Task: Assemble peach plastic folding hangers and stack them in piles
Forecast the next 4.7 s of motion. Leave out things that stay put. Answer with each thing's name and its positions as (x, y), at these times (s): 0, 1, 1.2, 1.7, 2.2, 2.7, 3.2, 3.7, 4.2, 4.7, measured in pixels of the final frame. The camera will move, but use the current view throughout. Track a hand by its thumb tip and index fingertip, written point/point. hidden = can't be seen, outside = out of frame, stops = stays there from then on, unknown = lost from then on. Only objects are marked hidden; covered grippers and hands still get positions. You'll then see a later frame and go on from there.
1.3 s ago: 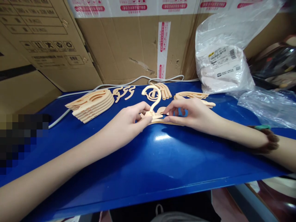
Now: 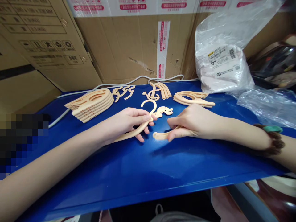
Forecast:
peach plastic hanger hook: (153, 102) (153, 102) (154, 102) (157, 103) (157, 104) (157, 103) (159, 103) (161, 103) (164, 108) (165, 105)
peach plastic hanger arm: (132, 134) (130, 132) (130, 132) (130, 134) (130, 135) (130, 135) (131, 134) (135, 133) (145, 128) (135, 129)
peach plastic hanger arm: (169, 135) (170, 124) (170, 124) (169, 124) (167, 128) (167, 129) (167, 130) (168, 128) (169, 128) (173, 119)
left hand: (156, 118)/(157, 124) (154, 117)/(157, 123) (154, 118)/(159, 122) (155, 121)/(162, 124) (154, 123)/(159, 126) (154, 123)/(160, 125) (155, 124)/(161, 128) (158, 125)/(163, 128) (160, 128)/(154, 138) (163, 130)/(152, 135)
right hand: (167, 140)/(179, 134) (172, 130)/(178, 132) (171, 128)/(179, 131) (166, 128)/(172, 127) (164, 131)/(172, 132) (165, 133)/(175, 135) (164, 133)/(177, 136) (165, 131)/(179, 134) (166, 132)/(181, 134) (162, 125)/(172, 118)

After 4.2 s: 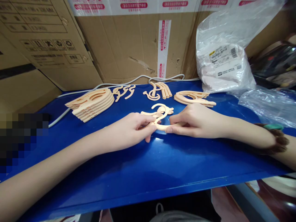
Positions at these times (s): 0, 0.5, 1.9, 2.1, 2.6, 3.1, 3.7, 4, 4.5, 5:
peach plastic hanger hook: (165, 107) (166, 104) (167, 102) (169, 101) (170, 107) (170, 112) (170, 110) (171, 108) (170, 105) (169, 101)
peach plastic hanger arm: (146, 127) (135, 128) (165, 128) (171, 125) (173, 123) (172, 122) (167, 123) (164, 125) (168, 121) (171, 118)
peach plastic hanger arm: (170, 127) (175, 118) (173, 93) (173, 93) (174, 101) (174, 107) (174, 104) (177, 105) (177, 101) (176, 95)
small peach plastic clip: (161, 111) (161, 111) (161, 111) (163, 108) (155, 109) (144, 112) (143, 113) (140, 104) (142, 109) (147, 117)
small peach plastic clip: (167, 112) (167, 112) (167, 112) (167, 108) (159, 110) (148, 110) (142, 110) stops
left hand: (161, 127)/(155, 138) (164, 130)/(153, 134) (161, 129)/(154, 129) (160, 127)/(162, 122) (159, 131)/(155, 110) (142, 122)/(136, 116) (140, 114)/(138, 117) (141, 103)/(138, 108) (145, 109)/(137, 120) (152, 119)/(146, 122)
right hand: (167, 131)/(182, 133) (163, 125)/(173, 117) (178, 104)/(174, 106) (181, 101)/(173, 104) (183, 103)/(177, 106) (179, 105)/(175, 105) (165, 124)/(169, 125) (167, 127)/(170, 128) (169, 123)/(169, 123) (168, 121)/(172, 120)

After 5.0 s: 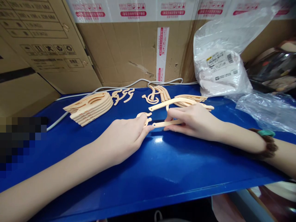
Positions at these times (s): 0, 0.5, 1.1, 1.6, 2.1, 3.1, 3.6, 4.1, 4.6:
small peach plastic clip: (146, 122) (147, 125) (148, 125) (150, 125) (150, 126) (149, 129) (149, 130) stops
left hand: (150, 125)/(145, 127) (156, 129)/(145, 133) (153, 129)/(144, 128) (152, 127)/(140, 128) (152, 129)/(143, 129) (150, 130)/(140, 135) (151, 130)/(141, 135) (152, 130)/(142, 135) (154, 131)/(143, 135)
right hand: (167, 127)/(171, 125) (167, 125)/(171, 124) (166, 129)/(157, 122) (166, 129)/(157, 125) stops

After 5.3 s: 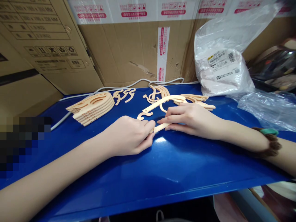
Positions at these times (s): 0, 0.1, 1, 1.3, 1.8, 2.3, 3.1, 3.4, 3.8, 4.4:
peach plastic hanger hook: (161, 107) (161, 107) (162, 115) (165, 118) (165, 110) (167, 105) (165, 109) (164, 109) (163, 111) (162, 117)
peach plastic hanger arm: (165, 125) (165, 126) (170, 124) (172, 128) (173, 128) (175, 134) (172, 130) stops
peach plastic hanger arm: (168, 98) (167, 98) (166, 104) (166, 108) (172, 102) (172, 99) (171, 103) (171, 103) (170, 105) (168, 110)
small peach plastic clip: hidden hidden hidden hidden hidden (161, 110) (166, 124) (166, 125) (167, 128) (164, 130)
left hand: (152, 133)/(145, 137) (152, 134)/(145, 138) (153, 135)/(146, 140) (155, 139)/(146, 143) (148, 136)/(143, 140) (157, 136)/(160, 138) (155, 130)/(154, 128) (159, 131)/(153, 128) stops
right hand: (167, 127)/(159, 125) (167, 128)/(159, 126) (173, 105)/(171, 108) (172, 115)/(165, 117) (174, 108)/(169, 110) (176, 107)/(170, 106) (173, 112)/(169, 112) (172, 115)/(168, 112) (172, 117)/(167, 115) (172, 120)/(172, 122)

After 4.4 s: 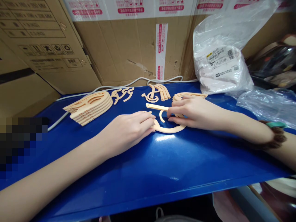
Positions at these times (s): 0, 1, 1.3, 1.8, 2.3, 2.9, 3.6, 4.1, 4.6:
peach plastic hanger hook: (160, 115) (162, 123) hidden hidden hidden (147, 116) (143, 122) (143, 122) hidden
peach plastic hanger arm: (171, 131) (163, 140) (162, 140) (148, 117) (132, 103) (142, 108) (137, 112) (133, 114) (129, 117)
peach plastic hanger arm: (166, 109) (166, 119) (165, 127) (141, 114) (127, 99) (143, 126) (147, 135) (151, 134) (152, 133)
small peach plastic clip: (163, 128) (158, 124) (157, 126) (143, 105) (133, 91) (149, 110) (144, 111) hidden hidden
small peach plastic clip: (142, 112) (142, 112) (142, 112) (140, 114) (138, 116) (159, 122) (172, 110) (172, 115) (168, 114)
left hand: (156, 128)/(153, 127) (156, 128)/(147, 131) (159, 130)/(145, 129) (151, 109)/(141, 100) (141, 96)/(129, 95) (145, 112)/(142, 111) (142, 113)/(140, 111) (155, 124)/(153, 118) (160, 138)/(155, 134)
right hand: (171, 119)/(170, 120) (167, 140)/(167, 135) (165, 152)/(162, 143) (162, 130)/(160, 120) (148, 120)/(143, 118) (169, 120)/(171, 119) (167, 105)/(167, 114) (167, 120)/(171, 121) (166, 115)/(170, 121)

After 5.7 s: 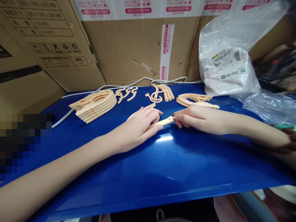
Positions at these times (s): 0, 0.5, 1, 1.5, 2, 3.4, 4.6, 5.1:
peach plastic hanger hook: hidden hidden hidden hidden hidden (151, 119) (155, 117) (158, 118)
peach plastic hanger arm: (139, 111) (138, 113) (139, 112) (140, 112) (140, 113) (147, 108) (150, 110) (153, 110)
peach plastic hanger arm: (158, 124) (159, 124) (161, 123) (162, 125) (162, 127) (158, 134) (158, 142) (159, 145)
small peach plastic clip: (176, 118) (176, 121) (176, 121) (180, 123) (180, 125) (186, 131) (175, 132) (168, 140)
left hand: (163, 126)/(155, 130) (162, 128)/(162, 131) (162, 127)/(165, 127) (163, 129)/(165, 129) (163, 130)/(164, 133) (153, 122)/(156, 115) (158, 123)/(158, 112) (157, 119)/(159, 115)
right hand: (176, 119)/(182, 130) (169, 125)/(180, 129) (171, 124)/(179, 125) (172, 126)/(183, 127) (172, 128)/(183, 129) (172, 141)/(192, 133) (167, 152)/(171, 133) (168, 153)/(165, 143)

